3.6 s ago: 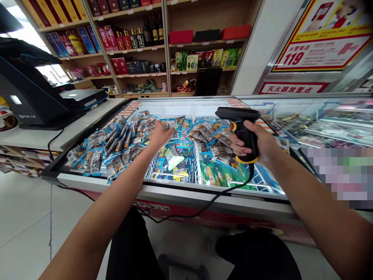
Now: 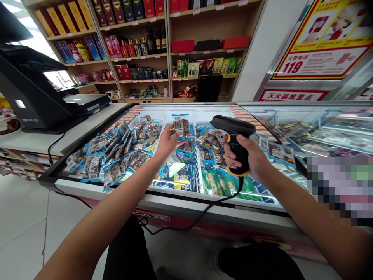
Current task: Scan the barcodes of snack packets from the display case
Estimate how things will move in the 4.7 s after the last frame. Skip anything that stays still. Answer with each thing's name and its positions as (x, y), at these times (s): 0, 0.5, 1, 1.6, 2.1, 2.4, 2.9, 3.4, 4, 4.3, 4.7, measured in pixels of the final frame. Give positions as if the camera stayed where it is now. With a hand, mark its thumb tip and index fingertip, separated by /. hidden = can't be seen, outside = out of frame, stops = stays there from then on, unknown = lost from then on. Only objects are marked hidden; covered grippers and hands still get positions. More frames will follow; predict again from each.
black and yellow barcode scanner: (235, 140) (235, 141) (236, 141) (237, 141) (237, 141) (236, 141) (227, 155) (227, 156) (234, 151) stops
blue-edged snack packet: (182, 127) (190, 138) (192, 141) stops
blue-edged snack packet: hidden hidden hidden (135, 130) (156, 125) (164, 138) (174, 145) (174, 145) (167, 142) (172, 135) (179, 141)
left hand: (180, 133)/(179, 124) (190, 141)/(189, 135) (157, 139)/(153, 136) (141, 144)/(148, 144) (153, 128)/(161, 123) (160, 125)/(157, 127) (178, 127)/(165, 131) (176, 127)/(163, 132) (162, 126)/(159, 129) (162, 131)/(167, 132) (172, 139)/(178, 138)
right hand: (234, 134)/(226, 141) (232, 134)/(224, 141) (235, 135)/(225, 142) (234, 134)/(226, 142) (232, 135)/(226, 141) (232, 136)/(225, 143) (226, 154)/(218, 163) (225, 154)/(219, 163) (232, 146)/(223, 157) (231, 144)/(226, 155) (228, 144)/(222, 155)

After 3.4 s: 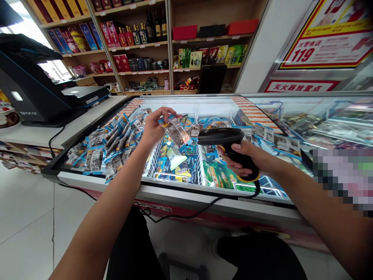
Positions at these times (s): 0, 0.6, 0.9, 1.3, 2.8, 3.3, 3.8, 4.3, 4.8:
black and yellow barcode scanner: (231, 148) (239, 142) (238, 141) (236, 142) (234, 143) (235, 141) (234, 140) (235, 140) (231, 141)
blue-edged snack packet: (178, 133) (169, 132) (174, 126) (181, 133) (186, 136) (186, 136) (186, 136) (186, 136) hidden
blue-edged snack packet: hidden hidden hidden hidden (143, 120) (171, 117) (175, 120) (172, 129) (195, 136)
left hand: (178, 117)/(164, 123) (163, 118)/(160, 121) (163, 123)/(168, 125) (173, 132)/(179, 131) (151, 128)/(135, 110) (170, 121)/(164, 104) (173, 122)/(167, 107) (176, 133)/(166, 117) (200, 138)/(195, 126)
right hand: (230, 145)/(222, 155) (237, 137)/(227, 149) (236, 135)/(229, 147) (233, 136)/(226, 147) (230, 139)/(231, 151) (230, 137)/(228, 147) (230, 135)/(225, 145) (229, 135)/(228, 144) (226, 137)/(225, 144)

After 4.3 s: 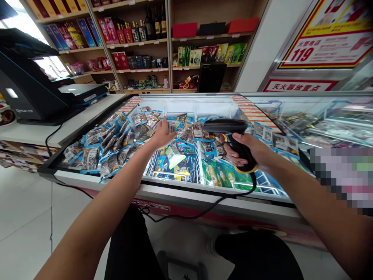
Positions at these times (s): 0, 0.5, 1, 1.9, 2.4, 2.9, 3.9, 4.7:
blue-edged snack packet: (171, 128) (195, 135) hidden hidden hidden hidden hidden hidden
blue-edged snack packet: hidden hidden hidden (154, 119) (160, 121) (168, 125) (181, 133) (190, 130)
left hand: (176, 132)/(166, 116) (199, 137)/(194, 124) (158, 129)/(154, 121) (167, 131)/(161, 127) unknown

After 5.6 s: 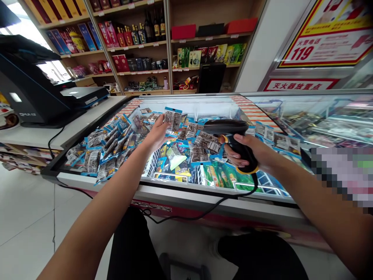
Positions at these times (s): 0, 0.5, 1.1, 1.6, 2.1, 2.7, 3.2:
black and yellow barcode scanner: (235, 141) (241, 136) (241, 136) (237, 137) (240, 136) (243, 134) (237, 138)
blue-edged snack packet: (173, 121) (178, 120) (179, 132) (192, 134) hidden hidden hidden
blue-edged snack packet: hidden hidden hidden hidden hidden (157, 123) (167, 119)
left hand: (172, 124)/(173, 117) (182, 129)/(178, 116) (178, 134)/(171, 123) (199, 137)/(191, 123) (165, 126)/(157, 119) (164, 131)/(159, 129) (167, 116)/(165, 114)
right hand: (230, 135)/(224, 143) (243, 127)/(231, 139) (240, 126)/(228, 137) (235, 128)/(225, 139) (237, 128)/(228, 138) (240, 127)/(230, 136) (237, 132)/(225, 141)

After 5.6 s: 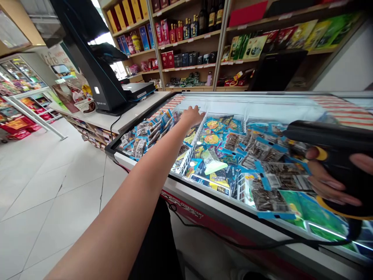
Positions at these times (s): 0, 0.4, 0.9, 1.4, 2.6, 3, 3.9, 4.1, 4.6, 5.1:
black and yellow barcode scanner: (337, 159) (360, 160) (351, 161) (289, 133) (306, 143) (303, 143) (294, 142) (280, 143) (266, 142) (251, 140)
blue-edged snack packet: hidden (206, 126) (229, 122) (225, 123) (232, 121) (233, 119) (226, 119) (225, 120) (223, 116) (230, 113)
left hand: (204, 114)/(196, 108) (207, 132)/(204, 122) (227, 112)/(229, 114) (227, 108)/(228, 105) (235, 126)/(235, 122) (234, 122)/(235, 117) (226, 122)/(226, 114) (229, 123)/(226, 115) (226, 120)/(225, 114) (229, 123)/(226, 120)
right hand: (340, 150)/(309, 157) (357, 147)/(323, 158) (345, 148)/(316, 156) (282, 118)/(277, 133) (299, 128)/(286, 142) (293, 127)/(289, 147) (283, 125)/(280, 141) (266, 131)/(267, 145) (249, 135)/(256, 152) (236, 139)/(244, 150)

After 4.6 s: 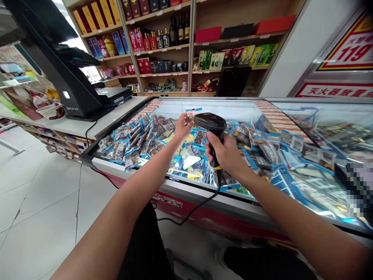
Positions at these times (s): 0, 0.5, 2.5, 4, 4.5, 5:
black and yellow barcode scanner: (214, 134) (206, 134) (214, 139) (222, 138) stops
left hand: (194, 121)/(193, 116) (196, 122)/(193, 120) (195, 132)/(194, 125) (183, 130)/(184, 124) (184, 131)/(186, 124) (188, 127)/(187, 118)
right hand: (202, 130)/(210, 142) (196, 134)/(204, 142) (213, 130)/(210, 143) (217, 130)/(215, 140) stops

